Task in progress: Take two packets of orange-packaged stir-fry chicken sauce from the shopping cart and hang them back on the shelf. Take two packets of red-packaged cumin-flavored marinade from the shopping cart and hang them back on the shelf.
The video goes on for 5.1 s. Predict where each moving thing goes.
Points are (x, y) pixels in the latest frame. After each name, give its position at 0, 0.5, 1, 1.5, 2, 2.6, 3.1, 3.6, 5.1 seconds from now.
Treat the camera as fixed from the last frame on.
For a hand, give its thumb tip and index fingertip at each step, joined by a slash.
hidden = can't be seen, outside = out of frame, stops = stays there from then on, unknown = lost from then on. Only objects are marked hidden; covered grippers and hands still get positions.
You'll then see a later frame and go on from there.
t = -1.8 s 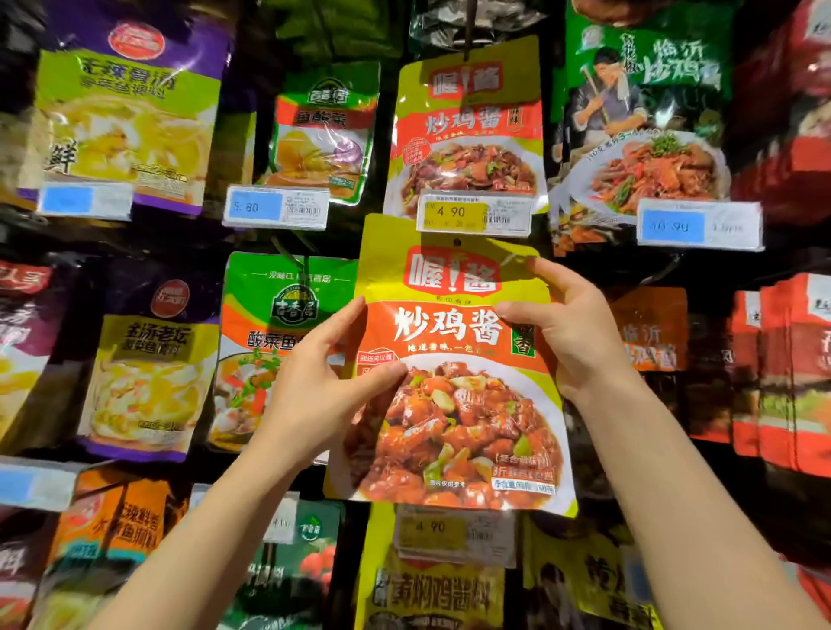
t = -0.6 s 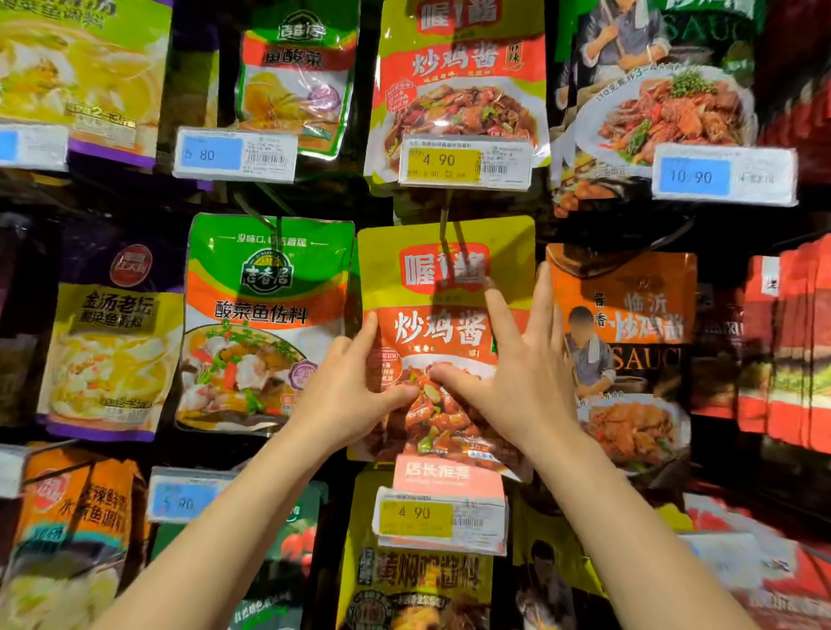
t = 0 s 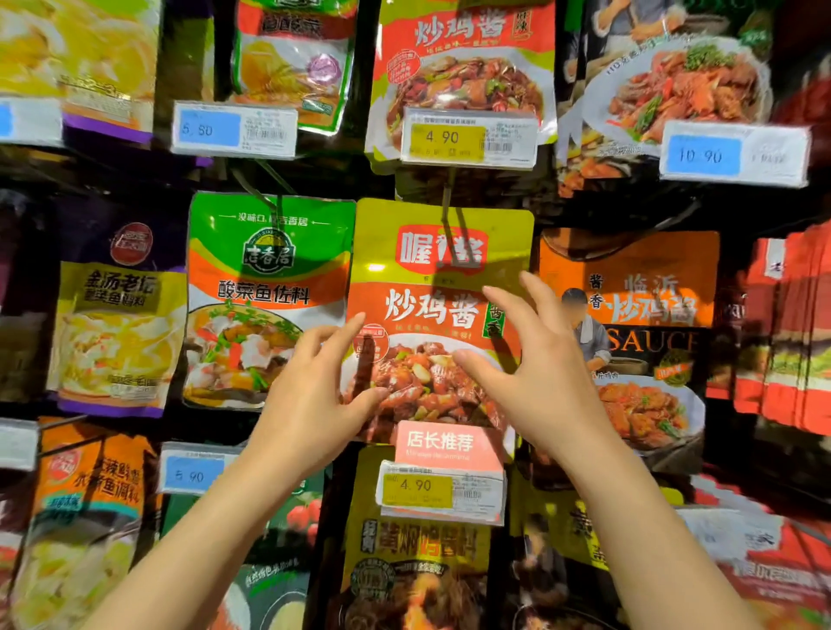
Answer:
left hand: (388, 381)/(363, 299) outside unknown
right hand: (454, 347)/(480, 280) outside unknown

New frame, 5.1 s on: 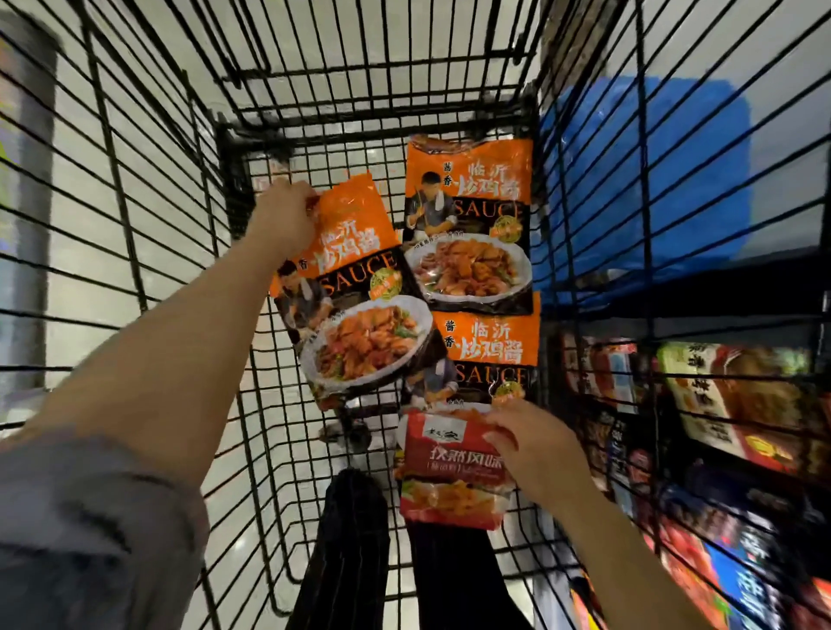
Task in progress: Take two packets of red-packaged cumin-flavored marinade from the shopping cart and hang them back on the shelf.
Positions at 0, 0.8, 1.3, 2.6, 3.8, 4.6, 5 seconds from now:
red cumin marinade packets: (453, 468) (454, 474) (502, 550) hidden hidden hidden hidden
orange stir-fry chicken sauce packets: (351, 292) (363, 335) (365, 546) hidden hidden hidden hidden
left hand: (314, 211)/(310, 202) (293, 250)/(285, 246) (325, 462)/(325, 436) unknown
right hand: (486, 427)/(481, 412) (478, 431)/(470, 417) (538, 558)/(526, 504) unknown

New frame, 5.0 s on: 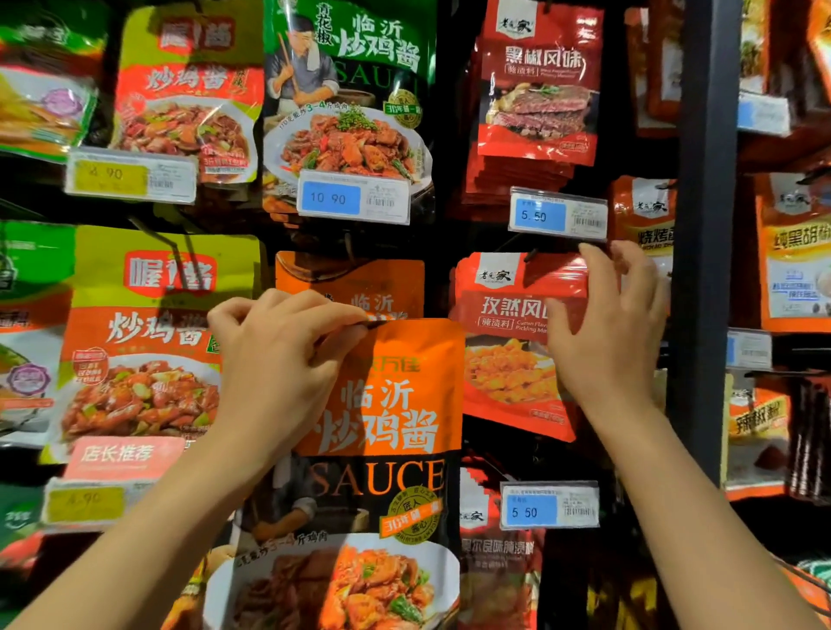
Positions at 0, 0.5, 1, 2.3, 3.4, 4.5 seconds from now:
orange stir-fry chicken sauce packets: (353, 481) (387, 529) (335, 418) (338, 365) (340, 373) (296, 389)
left hand: (360, 323)/(371, 316) (383, 357)/(389, 351) (258, 266)/(226, 214) (284, 224)/(267, 201) (331, 380)/(288, 319) outside
right hand: (550, 295)/(583, 251) (436, 351)/(423, 358) (390, 238)/(381, 236) (403, 234)/(393, 233) (352, 371)/(401, 313) (60, 607)/(48, 590)

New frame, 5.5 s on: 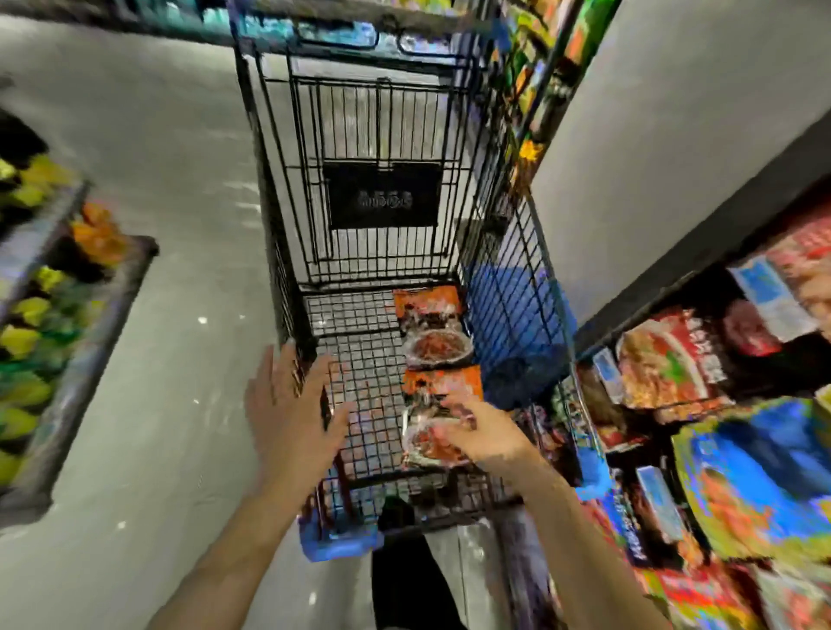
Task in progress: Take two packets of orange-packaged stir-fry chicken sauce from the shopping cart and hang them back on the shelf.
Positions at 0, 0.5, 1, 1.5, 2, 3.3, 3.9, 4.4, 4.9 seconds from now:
orange stir-fry chicken sauce packets: (436, 364) (436, 364) (436, 351) (433, 349) (440, 396) (416, 426) (402, 377) (605, 458) hidden
left hand: (345, 397)/(322, 352) (327, 352)/(308, 310) (325, 351)/(306, 310) (324, 348)/(302, 310) (325, 377)/(335, 321) (347, 356)/(329, 328) (377, 362)/(389, 322) (634, 276)/(712, 230) unknown
right hand: (435, 427)/(437, 407) (425, 375)/(428, 365) (428, 374)/(429, 366) (426, 358)/(428, 366) (406, 427)/(416, 433) (421, 372)/(423, 371) (432, 367)/(429, 368) outside/(808, 379) unknown

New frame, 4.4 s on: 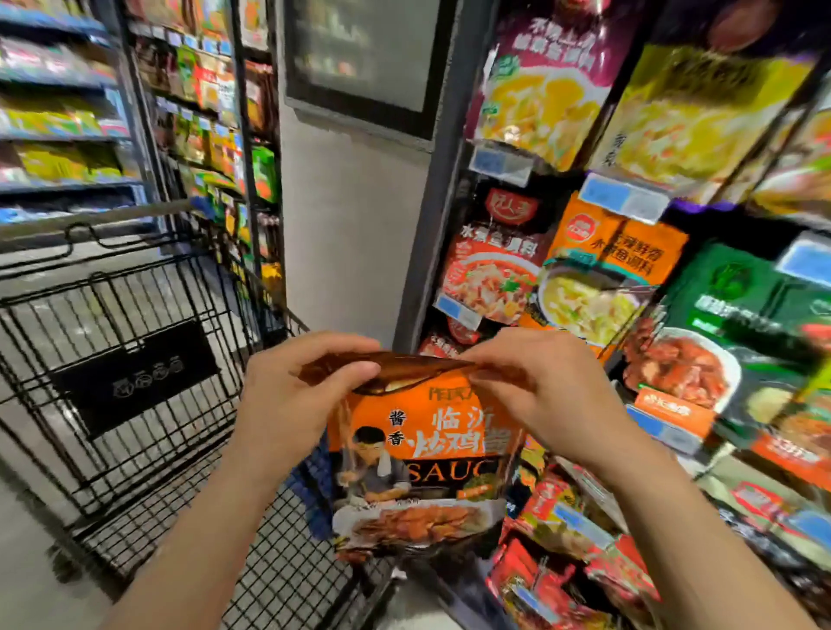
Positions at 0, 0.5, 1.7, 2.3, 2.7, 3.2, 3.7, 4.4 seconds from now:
orange stir-fry chicken sauce packets: (422, 455) outside outside outside outside outside outside outside
left hand: (373, 363)/(384, 337) outside unknown
right hand: (474, 378)/(456, 365) outside unknown

